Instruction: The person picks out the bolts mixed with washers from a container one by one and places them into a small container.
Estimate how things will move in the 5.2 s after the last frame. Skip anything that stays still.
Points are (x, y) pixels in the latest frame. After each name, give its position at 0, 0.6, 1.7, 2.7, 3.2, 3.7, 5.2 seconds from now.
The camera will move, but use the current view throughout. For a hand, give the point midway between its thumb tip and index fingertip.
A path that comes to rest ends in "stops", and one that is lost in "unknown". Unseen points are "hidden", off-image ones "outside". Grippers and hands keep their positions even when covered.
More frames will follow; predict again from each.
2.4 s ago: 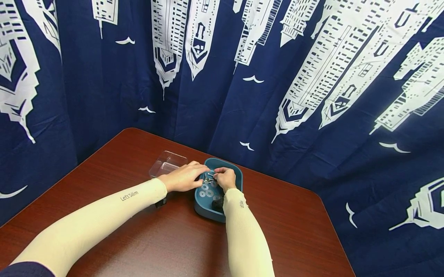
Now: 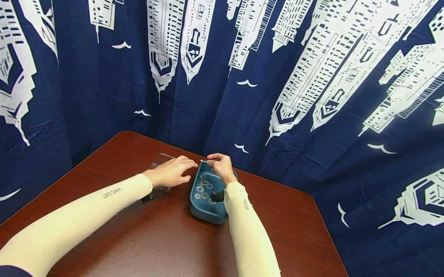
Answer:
small silver bolt: (205, 161) (200, 159) (185, 157) (177, 159) (175, 159) (165, 180) (165, 180)
left hand: (199, 172) (192, 166) (171, 160) (161, 162) stops
right hand: (212, 160) (208, 158) (193, 157) (185, 158) (183, 158) (184, 158) (203, 162)

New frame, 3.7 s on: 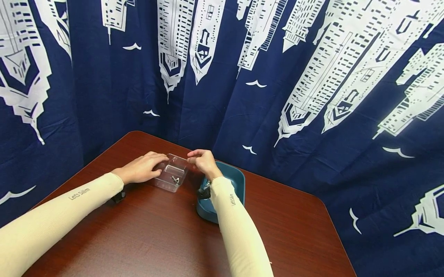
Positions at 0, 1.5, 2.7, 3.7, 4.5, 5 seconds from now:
left hand: (169, 164) (171, 164) (191, 166) (211, 172) (216, 177) (216, 178)
right hand: (192, 159) (211, 163) (220, 165) (226, 169) (226, 173) (224, 175)

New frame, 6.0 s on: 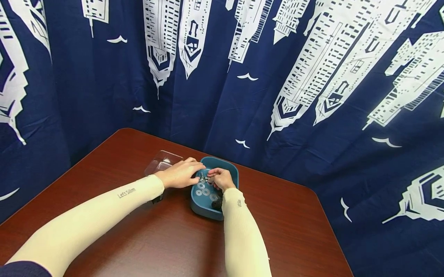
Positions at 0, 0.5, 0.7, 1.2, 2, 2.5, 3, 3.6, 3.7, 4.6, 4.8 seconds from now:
small silver bolt: (207, 178) (207, 178) (207, 178) (207, 178) (208, 177) (210, 171) (210, 167) (208, 163) (208, 162) (197, 156) (192, 155)
left hand: (208, 174) (208, 174) (208, 174) (208, 174) (208, 174) (208, 174) (207, 171) (200, 165) (198, 165) (176, 158) (172, 156)
right hand: (213, 177) (213, 177) (213, 177) (213, 177) (214, 176) (215, 171) (216, 167) (214, 162) (213, 161) (202, 155) (199, 155)

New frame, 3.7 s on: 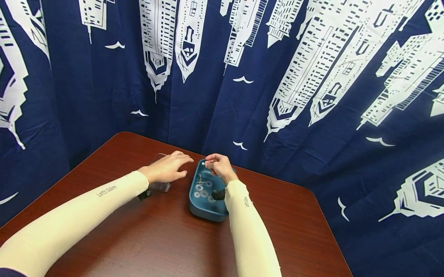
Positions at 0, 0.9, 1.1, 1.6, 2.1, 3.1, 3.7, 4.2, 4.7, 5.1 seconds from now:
small silver bolt: (205, 163) (194, 158) (189, 157) (182, 157) (177, 158) (175, 158) (174, 159) (168, 181) stops
left hand: (195, 167) (173, 160) (169, 158) (162, 158) (157, 160) (158, 164) stops
right hand: (210, 163) (199, 157) (196, 157) (188, 157) (184, 157) (180, 158) (181, 158) (181, 158) (185, 157) (190, 158)

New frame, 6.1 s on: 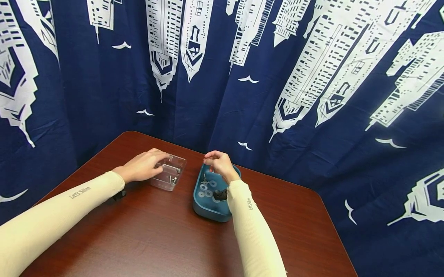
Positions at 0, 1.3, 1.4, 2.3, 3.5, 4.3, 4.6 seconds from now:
left hand: (171, 162) (197, 167) (199, 168) (208, 173) stops
right hand: (209, 160) (218, 165) (218, 166) (220, 168) (216, 175) (213, 181) (213, 181)

